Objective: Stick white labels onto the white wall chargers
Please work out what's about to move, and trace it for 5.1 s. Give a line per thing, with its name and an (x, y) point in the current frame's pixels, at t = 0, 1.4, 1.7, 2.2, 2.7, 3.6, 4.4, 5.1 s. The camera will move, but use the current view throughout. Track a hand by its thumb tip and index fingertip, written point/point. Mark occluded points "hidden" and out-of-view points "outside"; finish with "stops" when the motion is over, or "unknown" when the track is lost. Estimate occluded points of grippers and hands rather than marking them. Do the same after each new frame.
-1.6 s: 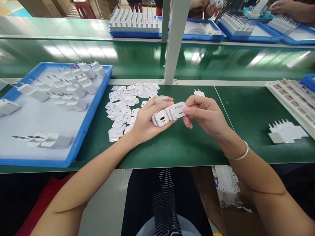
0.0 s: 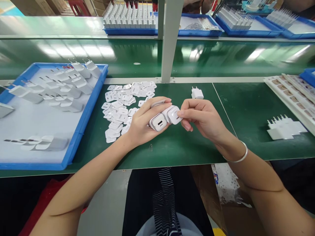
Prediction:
white wall charger: (158, 123) (157, 119) (157, 120) (158, 121) (158, 123) (154, 119) (164, 127) (166, 130)
white wall charger: (170, 115) (168, 112) (168, 114) (169, 115) (170, 116) (167, 112) (178, 125) (180, 130)
small stack of white labels: (158, 103) (156, 100) (156, 100) (157, 102) (158, 104) (154, 99) (168, 110) (170, 114)
white label: (174, 115) (175, 107) (173, 110) (174, 114) (174, 115) (168, 111) (180, 125) (182, 130)
white label: hidden hidden hidden hidden hidden hidden (173, 107) (181, 110)
left hand: (172, 122)/(176, 108) (173, 120)/(172, 106) (173, 121)/(173, 106) (173, 122)/(174, 107) (173, 122)/(176, 108) (174, 121)/(172, 106) (176, 135)/(179, 121) (178, 140)/(181, 126)
right hand: (175, 112)/(186, 120) (180, 105)/(184, 114) (178, 108)/(183, 117) (177, 110)/(184, 120) (176, 111)/(186, 121) (172, 112)/(182, 119) (176, 105)/(177, 110) (169, 117)/(184, 117)

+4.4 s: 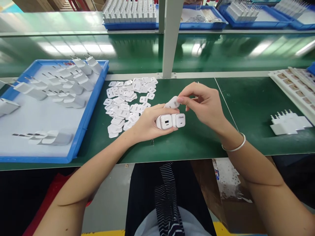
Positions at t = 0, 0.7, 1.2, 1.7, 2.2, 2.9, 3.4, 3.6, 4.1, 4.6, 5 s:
white wall charger: (165, 122) (167, 125) (164, 118) (157, 109) (160, 114) (161, 116) (162, 119) (163, 120) (164, 122) (164, 121) (164, 119)
white wall charger: (179, 120) (181, 125) (179, 117) (169, 103) (172, 104) (173, 106) (175, 109) stops
small stack of white labels: (169, 105) (171, 109) (169, 103) (156, 92) (160, 95) (162, 97) (165, 101) (167, 102) (169, 106) (168, 106) (166, 104)
white label: (181, 120) (183, 125) (180, 117) (170, 102) hidden hidden hidden hidden hidden hidden hidden
white label: (174, 102) (181, 105) (191, 95) (184, 94) (166, 113) (166, 113) (168, 117) (168, 118) (168, 120) (167, 120) (167, 118)
left hand: (177, 130)/(180, 116) (179, 134)/(182, 121) (178, 128)/(180, 113) (172, 113)/(169, 99) (173, 115)/(172, 100) (174, 116)/(174, 102) (176, 119)/(177, 105) (175, 121)/(179, 106) (174, 121)/(180, 110) (174, 120)/(177, 109) (174, 119)/(176, 108)
right hand: (177, 100)/(178, 104) (170, 112)/(184, 112) (186, 89)/(182, 93) (178, 101)/(183, 103) (168, 116)/(171, 108) (167, 117)/(172, 106) (169, 121)/(177, 104) (168, 123)/(177, 106) (168, 124)/(177, 107) (166, 123)/(178, 107) (164, 121)/(179, 106)

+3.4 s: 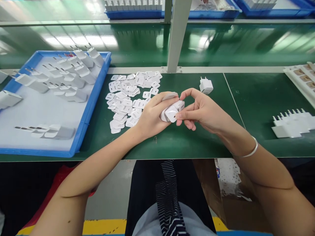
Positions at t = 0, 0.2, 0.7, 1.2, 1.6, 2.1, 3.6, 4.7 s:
white wall charger: (166, 115) (167, 117) (168, 119) (167, 118) (168, 116) (166, 113) (162, 108) (61, 108)
white wall charger: (180, 106) (180, 107) (180, 108) (179, 108) (178, 107) (180, 107) (186, 99) (113, 125)
small stack of white labels: (169, 96) (171, 98) (174, 102) (173, 102) (171, 100) (170, 97) (161, 90) hidden
white label: (172, 113) (173, 115) (173, 117) (171, 117) (171, 115) (168, 113) (163, 108) hidden
left hand: (180, 116)/(182, 101) (180, 118)/(185, 103) (178, 118)/(185, 106) (178, 117)/(183, 106) (178, 116)/(181, 104) (182, 116)/(183, 102) (168, 107)/(170, 95) (93, 134)/(89, 124)
right hand: (174, 118)/(182, 101) (173, 121)/(182, 103) (172, 121)/(182, 104) (171, 120)/(183, 103) (169, 118)/(184, 103) (170, 114)/(185, 103) (177, 109)/(180, 89) (112, 126)/(115, 120)

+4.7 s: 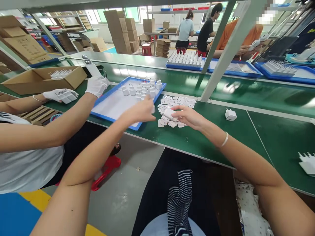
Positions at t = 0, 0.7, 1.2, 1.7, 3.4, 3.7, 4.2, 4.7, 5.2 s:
white wall charger: (170, 114) (135, 102) hidden hidden hidden hidden hidden hidden hidden
pair of white wall chargers: hidden hidden hidden (314, 156) (238, 117) (212, 111) (210, 113) (215, 115) (213, 118)
small stack of white labels: hidden hidden (169, 126) (192, 136) hidden hidden hidden (213, 102) (214, 107)
right hand: (171, 113)/(171, 112) (138, 109)/(134, 96) (290, 127)/(300, 119) (299, 157)/outside (246, 106)/(231, 117) (220, 92)/(208, 109) (215, 100)/(210, 114) (222, 99)/(209, 104) (229, 99)/(211, 99)

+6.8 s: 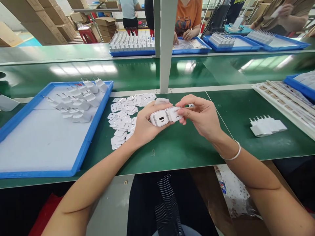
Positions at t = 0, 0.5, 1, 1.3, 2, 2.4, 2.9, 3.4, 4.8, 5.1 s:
pair of white wall chargers: (164, 117) (165, 118) (165, 119) (165, 119) (165, 119) (165, 118) (166, 119) (171, 127) (164, 118) (164, 118)
small stack of white labels: (162, 101) (162, 102) (162, 103) (162, 103) (163, 103) (163, 103) (166, 104) (169, 112) (166, 102) (166, 103)
white label: (175, 114) (174, 115) (174, 116) (174, 115) (173, 115) (173, 115) (175, 118) (179, 127) hidden hidden
white label: hidden hidden hidden hidden hidden hidden hidden (172, 110) (169, 119) (167, 119)
left hand: (177, 124)/(174, 107) (177, 124)/(176, 109) (176, 123)/(175, 108) (176, 124)/(175, 108) (178, 125)/(175, 108) (178, 127)/(175, 108) (180, 131)/(179, 112) (179, 133)/(182, 122) (172, 120)/(174, 110) (172, 119)/(174, 109)
right hand: (177, 112)/(177, 108) (174, 113)/(175, 109) (174, 113)/(174, 109) (174, 113)/(174, 107) (174, 116)/(176, 108) (172, 115)/(175, 103) (171, 117)/(171, 105) (172, 111)/(177, 113) (170, 120)/(173, 116) (169, 121)/(172, 117)

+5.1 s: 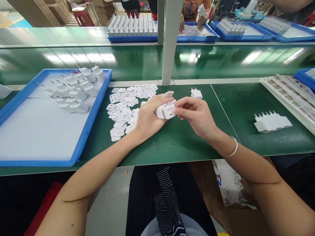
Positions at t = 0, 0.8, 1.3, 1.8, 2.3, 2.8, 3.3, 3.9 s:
pair of white wall chargers: (166, 110) (166, 111) (167, 111) (166, 112) (168, 115) (168, 114) (172, 115) (173, 113)
small stack of white labels: (168, 94) (168, 94) (169, 95) (170, 96) (173, 98) (171, 99) (174, 100) (174, 98)
left hand: (174, 112)/(177, 101) (173, 111)/(176, 101) (175, 112)/(177, 102) (175, 112)/(178, 102) (175, 113)/(179, 104) (178, 116)/(179, 103) (180, 118)/(183, 108) (183, 124)/(184, 107)
right hand: (172, 113)/(174, 109) (172, 113)/(175, 109) (173, 112)/(179, 102) (174, 113)/(181, 105) (171, 115)/(180, 107) (169, 112)/(178, 107) (164, 122)/(170, 97) (178, 95)/(173, 97)

